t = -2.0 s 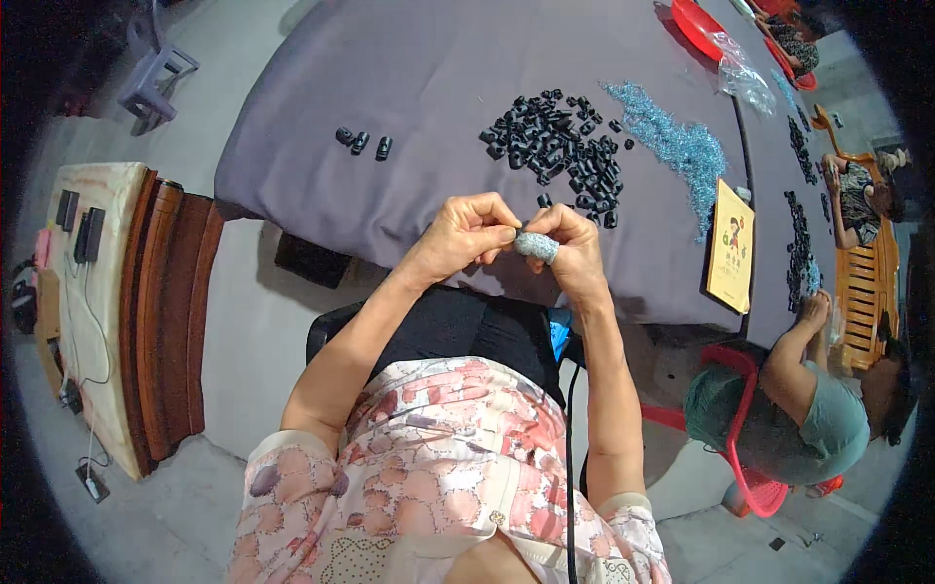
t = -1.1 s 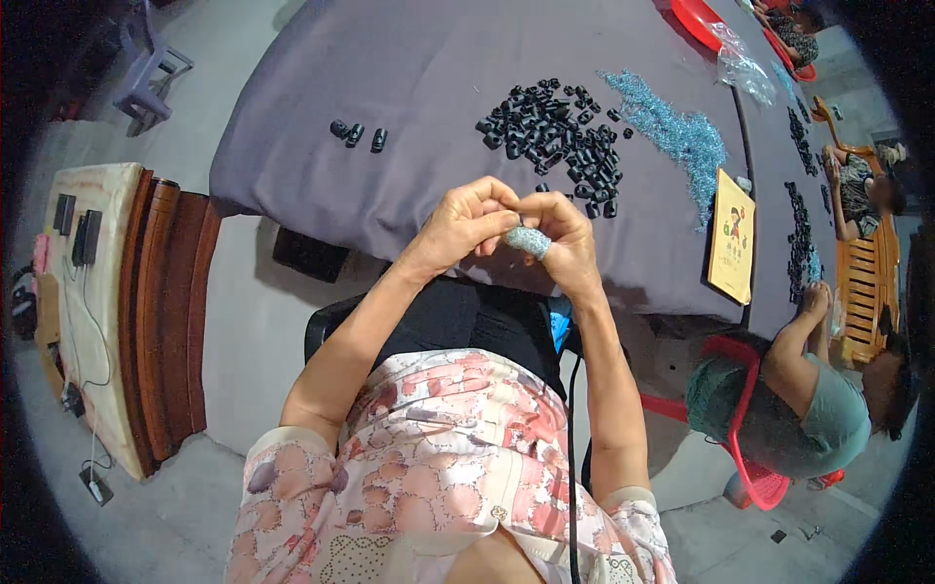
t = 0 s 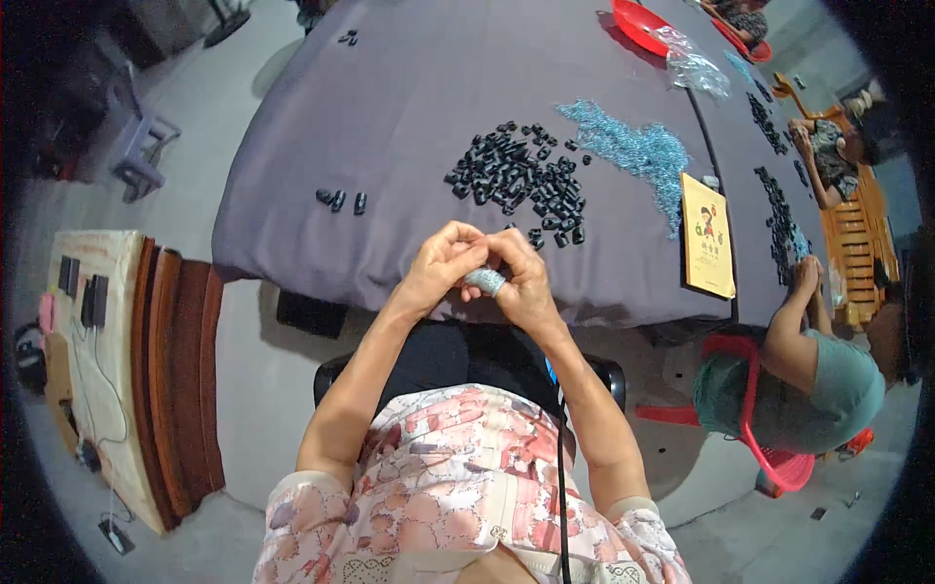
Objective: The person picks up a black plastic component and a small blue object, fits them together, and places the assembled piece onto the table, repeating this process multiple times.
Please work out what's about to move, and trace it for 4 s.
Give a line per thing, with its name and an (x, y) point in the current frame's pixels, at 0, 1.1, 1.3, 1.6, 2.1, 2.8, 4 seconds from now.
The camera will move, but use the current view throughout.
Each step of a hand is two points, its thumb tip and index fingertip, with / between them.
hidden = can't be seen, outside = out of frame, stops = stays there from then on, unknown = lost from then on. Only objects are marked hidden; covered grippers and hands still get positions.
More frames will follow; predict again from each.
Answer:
left hand: (481, 247)/(483, 242) (393, 203)/(389, 197) stops
right hand: (482, 269)/(478, 246) (586, 163)/(581, 147) (574, 162)/(563, 147) (595, 162)/(589, 146) (605, 168)/(604, 154) (600, 172)/(596, 161) (619, 165)/(615, 157)

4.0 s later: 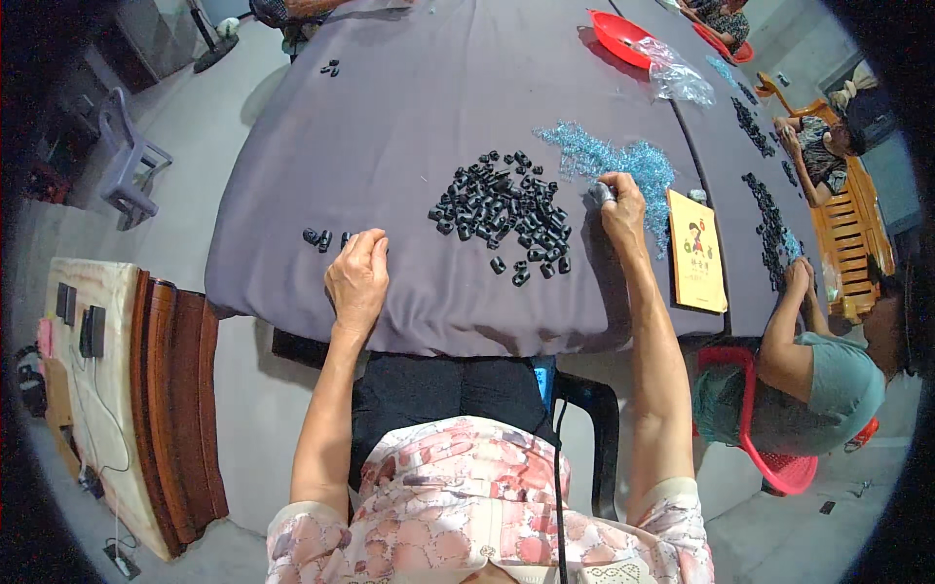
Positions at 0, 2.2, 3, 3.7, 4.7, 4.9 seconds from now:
small blue spring: hidden (617, 195) (521, 280) (522, 290) (548, 279) (544, 281)
left hand: (381, 239)/(380, 234) (497, 256)/(498, 281) (517, 271)/(508, 294) (517, 295)/(521, 289) (488, 262)/(491, 265) (503, 264)/(499, 257)
right hand: (609, 187)/(605, 179) (613, 207)/(611, 192) (537, 299)/(526, 285) (536, 301)/(527, 290) (552, 288)/(548, 279) (549, 287)/(545, 279)

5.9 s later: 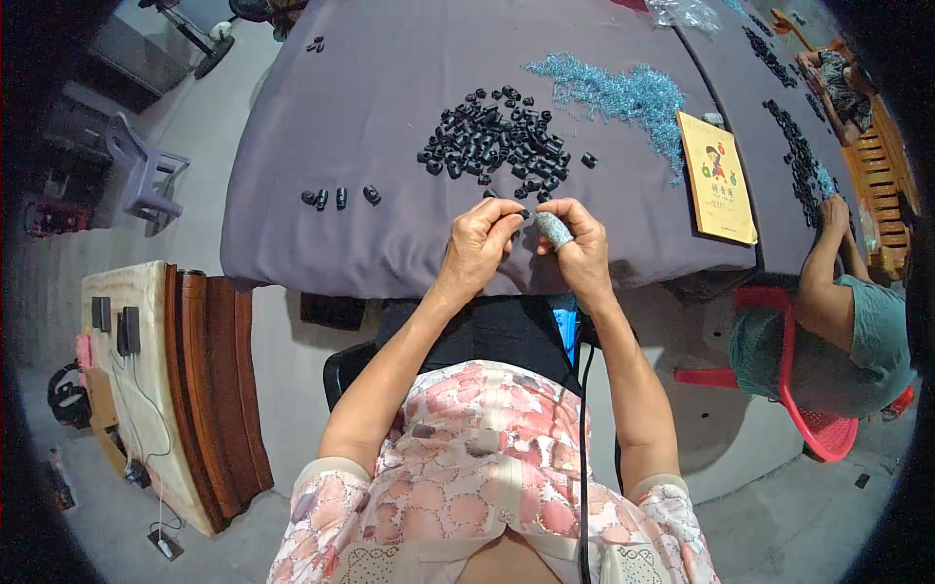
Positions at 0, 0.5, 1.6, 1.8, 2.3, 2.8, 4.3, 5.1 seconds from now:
small black plastic component: (523, 215) (513, 209) (518, 233) (516, 225) (508, 216) (507, 214) (497, 212) (450, 174)
small blue spring: (538, 215) (537, 212) (519, 237) (519, 229) hidden hidden hidden hidden
left hand: (517, 220)/(522, 214) (508, 203)/(512, 198) (519, 227)/(521, 225) (516, 221)/(516, 219) (504, 209)/(511, 205) (502, 207)/(508, 205) (483, 207)/(494, 203) (440, 173)/(449, 167)
right hand: (548, 223)/(540, 212) (549, 222)/(541, 213) (523, 238)/(536, 234) (526, 234)/(536, 231) (531, 231)/(539, 231) (538, 232)/(540, 230) (534, 240)/(534, 232) (531, 235)/(537, 233)

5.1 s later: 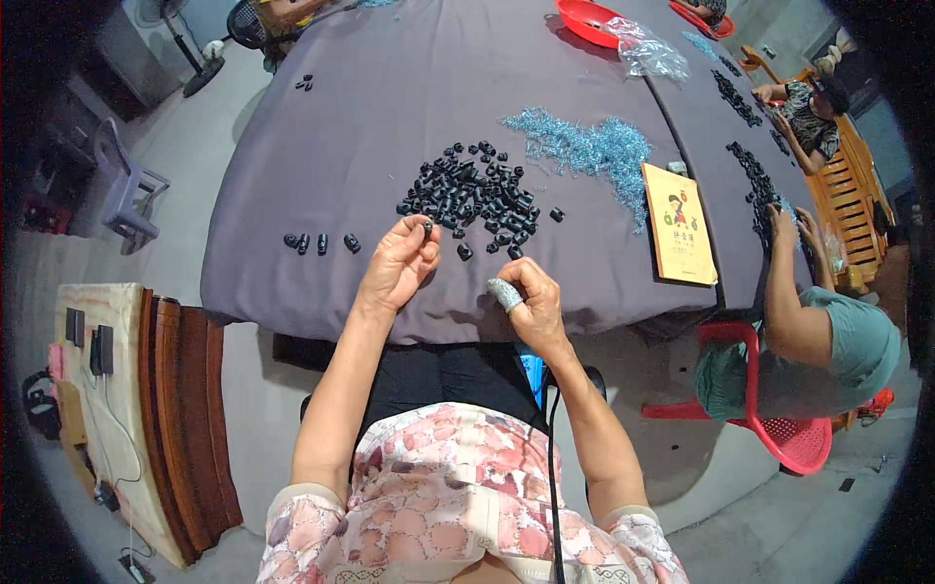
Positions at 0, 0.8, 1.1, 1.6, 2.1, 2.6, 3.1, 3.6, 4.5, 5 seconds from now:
small black plastic component: (428, 228) (439, 233) (443, 234) (444, 235) (444, 237) (440, 235) (441, 236) (439, 235) (444, 236) (447, 235)
left hand: (417, 225)/(426, 219) (426, 231)/(433, 226) (431, 231)/(438, 227) stops
right hand: (500, 285)/(506, 284) (521, 226)/(506, 211) (514, 165)/(507, 145) (474, 174)/(471, 158) (446, 176)/(448, 160) (555, 194)/(549, 184) (566, 175)/(569, 164) (508, 198)/(505, 178) (490, 194)/(484, 179) (471, 170)/(457, 162)

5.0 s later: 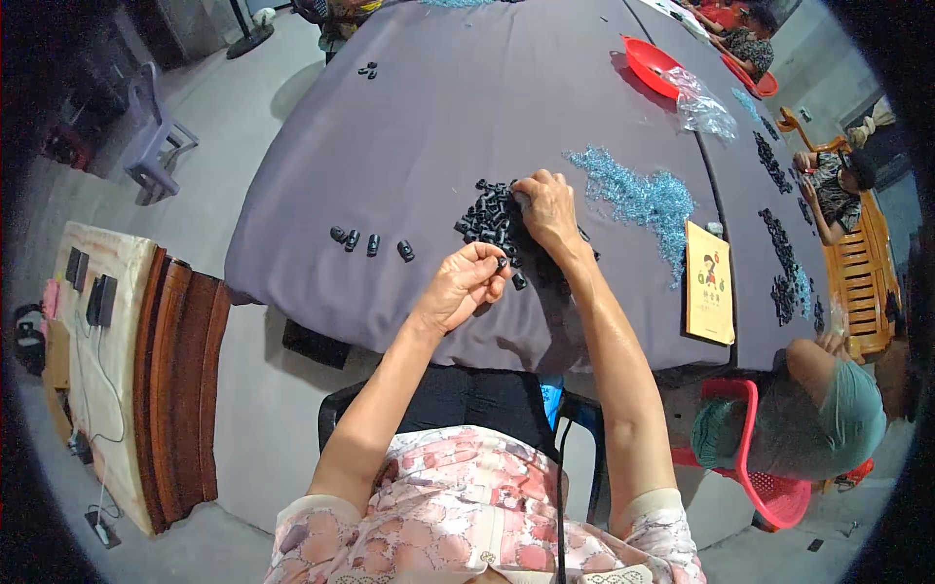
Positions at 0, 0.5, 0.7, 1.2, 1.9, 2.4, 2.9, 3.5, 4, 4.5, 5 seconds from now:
small black plastic component: (503, 261) (505, 260) (506, 262) (507, 265) (501, 260) (508, 267) (516, 277) (518, 285) (518, 290) (516, 299) hidden
black plastic cap: hidden hidden (544, 191) (547, 273) (530, 268) (517, 265) (521, 278) (521, 286) (521, 290) hidden hidden
right hand: (528, 197)/(515, 187) (527, 193)/(520, 185) (551, 195)/(546, 188) (554, 276)/(543, 270) (525, 315)/(518, 300) (531, 285)/(519, 265) (530, 286)/(527, 275) (530, 292)/(528, 285) (523, 294)/(529, 294) (517, 303)/(532, 305) (509, 301)/(515, 285)

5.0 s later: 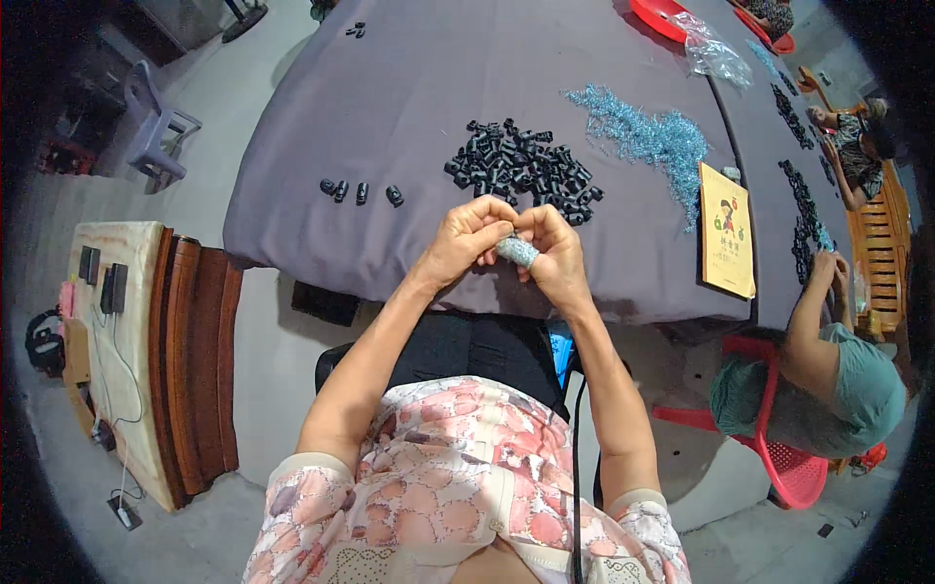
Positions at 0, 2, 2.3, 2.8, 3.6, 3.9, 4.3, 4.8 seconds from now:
left hand: (511, 228)/(515, 224) (368, 186)/(361, 178) (389, 188)/(365, 171) (396, 196)/(385, 178) (373, 190)/(366, 179) (369, 191)/(367, 180) (362, 195)/(367, 183) (367, 196)/(371, 187)

